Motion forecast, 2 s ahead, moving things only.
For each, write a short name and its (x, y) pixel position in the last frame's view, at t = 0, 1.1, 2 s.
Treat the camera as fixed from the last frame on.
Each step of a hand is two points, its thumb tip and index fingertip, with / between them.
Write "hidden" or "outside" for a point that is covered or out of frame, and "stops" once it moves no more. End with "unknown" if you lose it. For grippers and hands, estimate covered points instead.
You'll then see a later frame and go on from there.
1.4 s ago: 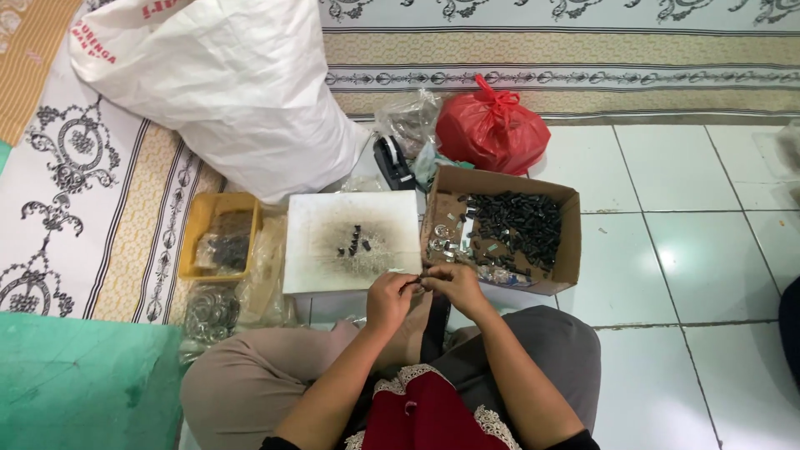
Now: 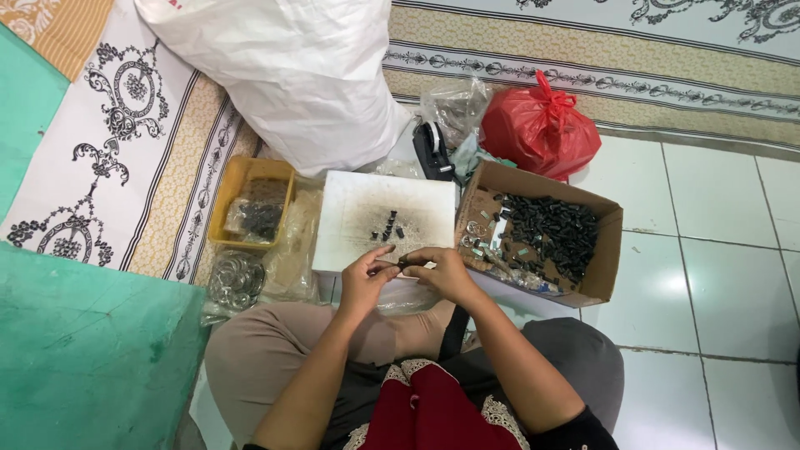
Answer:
small black plastic clip: (401, 264) (375, 229) hidden
left hand: (398, 270)/(391, 245) (374, 246)/(357, 220) (435, 254)/(435, 236)
right hand: (408, 271)/(404, 259) (379, 227)/(379, 225) (542, 244)/(545, 238)

